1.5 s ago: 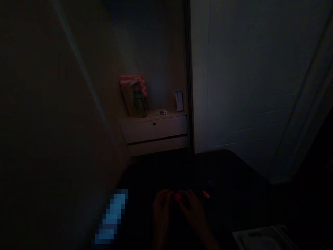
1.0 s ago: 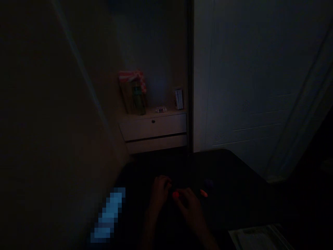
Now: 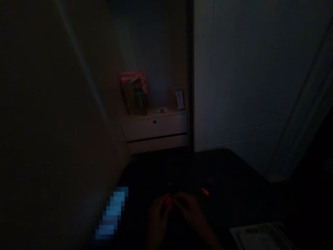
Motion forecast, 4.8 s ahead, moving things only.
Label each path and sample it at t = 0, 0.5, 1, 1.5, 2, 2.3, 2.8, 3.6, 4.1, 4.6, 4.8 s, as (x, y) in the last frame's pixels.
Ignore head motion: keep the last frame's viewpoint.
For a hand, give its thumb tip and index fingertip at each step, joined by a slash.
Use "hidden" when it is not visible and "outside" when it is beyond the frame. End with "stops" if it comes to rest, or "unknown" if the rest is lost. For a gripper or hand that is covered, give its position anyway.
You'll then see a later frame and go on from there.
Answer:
left hand: (170, 204)/(169, 195) (171, 205)/(169, 197) (174, 206)/(172, 201) (169, 202)/(172, 206) (167, 202)/(169, 206) (172, 203)/(171, 201) (172, 203)/(171, 202) (170, 201)/(168, 199) stops
right hand: (174, 199)/(170, 199) (172, 204)/(166, 199) (173, 201)/(168, 203) (173, 199)/(170, 203) (171, 203)/(169, 209) (173, 202)/(169, 206) (173, 203)/(172, 206) (172, 204)/(168, 204) (175, 200)/(173, 203) (174, 197)/(171, 198) (173, 200)/(173, 201)

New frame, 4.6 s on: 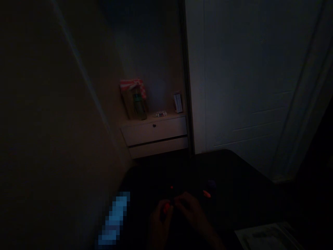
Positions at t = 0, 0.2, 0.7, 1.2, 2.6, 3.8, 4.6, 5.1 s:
right hand: (176, 200)/(173, 202) (175, 203)/(175, 205) (176, 201)/(174, 205) (177, 202)/(172, 200) (175, 206)/(174, 206) (175, 200)/(175, 210) (172, 203)/(179, 212) (174, 203)/(176, 209)

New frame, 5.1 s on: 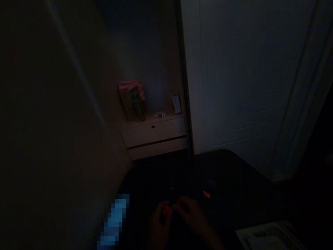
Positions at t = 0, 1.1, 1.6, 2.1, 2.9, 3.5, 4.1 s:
right hand: (174, 204)/(175, 210) (173, 209)/(174, 211) (175, 205)/(174, 210) (175, 202)/(176, 210) (174, 204)/(175, 206) (178, 199)/(173, 198) (175, 203)/(177, 207)

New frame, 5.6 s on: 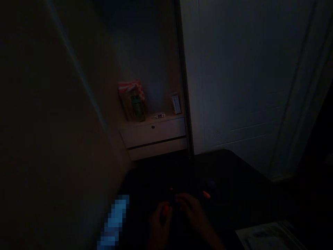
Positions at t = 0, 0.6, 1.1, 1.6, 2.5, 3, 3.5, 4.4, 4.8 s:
right hand: (180, 198)/(175, 197) (179, 198)/(175, 195) (176, 205)/(178, 203) (178, 197)/(178, 205) (176, 200)/(180, 206) (178, 198)/(176, 203) (175, 203)/(178, 205) (179, 198)/(176, 196) (179, 193)/(176, 193)

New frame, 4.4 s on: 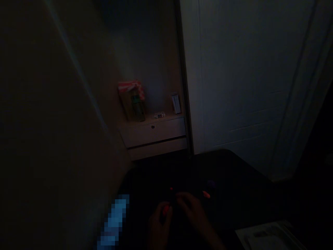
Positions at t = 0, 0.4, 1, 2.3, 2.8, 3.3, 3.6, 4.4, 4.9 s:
tiny red clay ball: (178, 199) (179, 195) (175, 188) stops
left hand: (171, 206)/(170, 205) (171, 207)/(170, 205) (171, 207)/(170, 205) (171, 206)/(170, 205) (164, 203)/(168, 205) (165, 204)/(168, 205) stops
right hand: (179, 198)/(176, 196) (178, 193)/(176, 193) (177, 186)/(173, 188) (177, 188)/(173, 186) (174, 198)/(169, 197) (167, 211)/(162, 206) (169, 208)/(165, 207) (170, 211)/(168, 211) (170, 212)/(168, 211)

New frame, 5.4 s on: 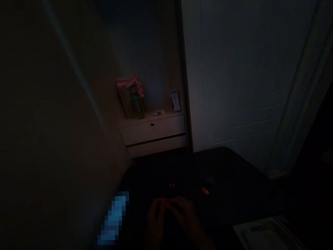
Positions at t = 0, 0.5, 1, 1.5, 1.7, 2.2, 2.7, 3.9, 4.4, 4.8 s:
right hand: (168, 205)/(164, 203) (169, 202)/(166, 205) (176, 194)/(174, 198) (170, 200)/(169, 200) (170, 201)/(172, 204) (172, 199)/(170, 199) (171, 198)/(171, 204) (172, 197)/(170, 202) (172, 198)/(170, 195) (171, 201)/(170, 197)

